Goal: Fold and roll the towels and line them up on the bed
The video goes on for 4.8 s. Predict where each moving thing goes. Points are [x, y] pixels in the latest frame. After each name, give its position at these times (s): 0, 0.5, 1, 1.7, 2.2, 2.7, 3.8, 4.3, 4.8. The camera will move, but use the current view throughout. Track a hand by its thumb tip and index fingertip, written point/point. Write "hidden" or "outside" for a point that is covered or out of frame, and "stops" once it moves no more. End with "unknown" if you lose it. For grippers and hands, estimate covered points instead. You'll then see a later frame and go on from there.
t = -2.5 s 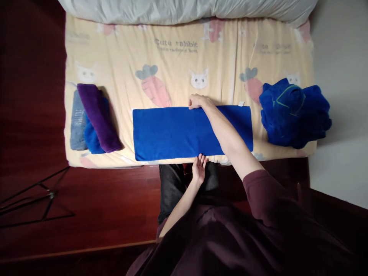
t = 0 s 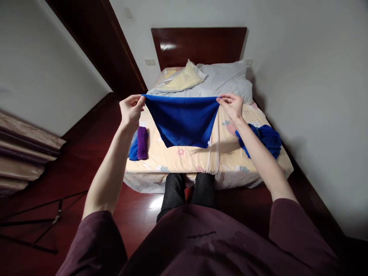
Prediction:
blue towel: [183, 120] [192, 136] [188, 131] [188, 148] [189, 150] [189, 153] stops
left hand: [146, 94]/[145, 98] [155, 116]/[152, 119] [166, 111]/[161, 112] [173, 165]/[171, 167] [173, 165]/[171, 168] [173, 169]/[170, 172] [176, 138]/[175, 140] [176, 136]/[176, 137] [178, 139]/[178, 138]
right hand: [213, 97]/[218, 97] [227, 122]/[232, 120] [211, 113]/[217, 111] [206, 161]/[208, 158] [205, 163]/[210, 165] [205, 168]/[210, 169] [200, 136]/[203, 138] [203, 135]/[204, 137] [201, 138]/[203, 137]

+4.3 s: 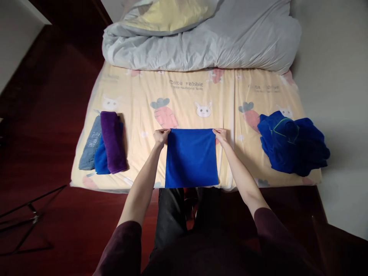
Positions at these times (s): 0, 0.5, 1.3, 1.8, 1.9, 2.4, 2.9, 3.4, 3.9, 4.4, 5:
blue towel: [191, 158] [192, 158] [191, 152] [191, 151] [191, 151] [191, 150] [191, 156] [192, 157] stops
left hand: [170, 130]/[169, 130] [173, 134]/[172, 132] [180, 132]/[175, 123] [181, 138]/[175, 129] [183, 141]/[178, 132] [191, 164]/[189, 152] [171, 187]/[167, 175] [169, 184]/[167, 179] [169, 179]/[166, 182] [166, 183]/[163, 182] [167, 183]/[167, 180]
right hand: [211, 129]/[212, 131] [207, 131]/[210, 131] [202, 132]/[204, 123] [203, 135]/[207, 125] [199, 139]/[203, 128] [197, 161]/[198, 150] [213, 179]/[215, 168] [219, 181]/[219, 179] [215, 179]/[216, 181] [215, 180]/[218, 182] [214, 184]/[214, 180]

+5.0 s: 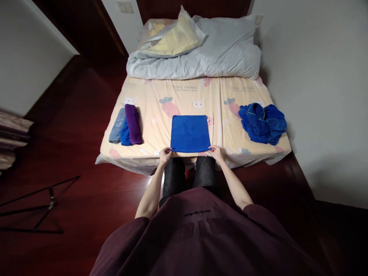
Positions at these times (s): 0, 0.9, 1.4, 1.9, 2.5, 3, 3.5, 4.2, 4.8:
left hand: [173, 151]/[172, 149] [172, 144]/[172, 144] [173, 145]/[172, 145] [174, 145]/[173, 146] [172, 149]/[171, 150] [172, 147]/[171, 150] [171, 148]/[171, 150] [177, 149]/[179, 146] [175, 152]/[179, 145]
right hand: [208, 151]/[208, 149] [206, 141]/[207, 142] [208, 143]/[208, 144] [205, 145]/[206, 145] [206, 145]/[209, 148] [207, 144]/[210, 149] [208, 145]/[209, 148] [206, 145]/[203, 142] [206, 150]/[201, 144]

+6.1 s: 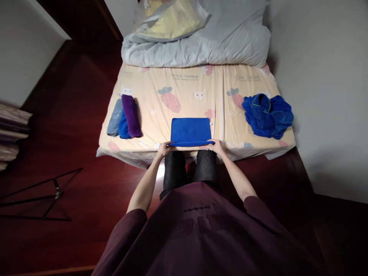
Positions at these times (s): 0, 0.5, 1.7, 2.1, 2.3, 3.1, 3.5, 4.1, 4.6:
left hand: [173, 147]/[174, 143] [173, 144]/[173, 145] [173, 144]/[172, 145] [173, 145]/[171, 146] [173, 145]/[171, 146] [172, 144]/[170, 143] [179, 149]/[180, 141] [176, 144]/[180, 138] [173, 145]/[178, 140]
right hand: [209, 144]/[206, 141] [208, 142]/[208, 142] [209, 142]/[212, 145] [208, 143]/[210, 144] [208, 142]/[211, 144] [209, 141]/[211, 142] [203, 144]/[201, 141] [206, 144]/[202, 138] [208, 143]/[205, 140]

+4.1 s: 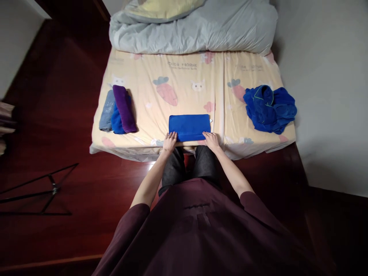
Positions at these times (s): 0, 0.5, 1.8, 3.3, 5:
blue towel: [190, 128] [190, 129] [190, 131] [189, 127] [189, 136]
left hand: [174, 140]/[178, 133] [171, 141]/[175, 135] [168, 136]/[168, 137] [177, 137]/[179, 129] [170, 136]/[169, 136]
right hand: [205, 139]/[201, 133] [208, 139]/[204, 135] [208, 131]/[209, 133] [203, 136]/[198, 129] unknown

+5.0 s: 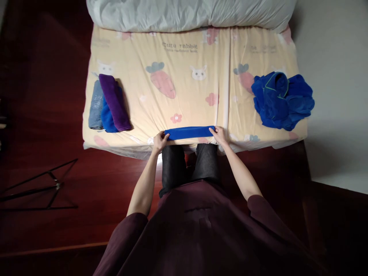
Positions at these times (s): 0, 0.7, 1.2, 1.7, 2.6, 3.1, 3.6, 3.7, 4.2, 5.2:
blue towel: [190, 133] [189, 131] [186, 132] [189, 131] [139, 105] [128, 112] [119, 112] [125, 112] [125, 112] [129, 104]
left hand: [169, 134]/[167, 133] [168, 131]/[165, 131] [178, 143]/[175, 143] [177, 125]/[176, 131] [130, 104]/[125, 99] [119, 112]/[110, 100] [117, 115]/[108, 102] [117, 116]/[108, 103] [115, 115]/[107, 103] [152, 135]/[157, 131]

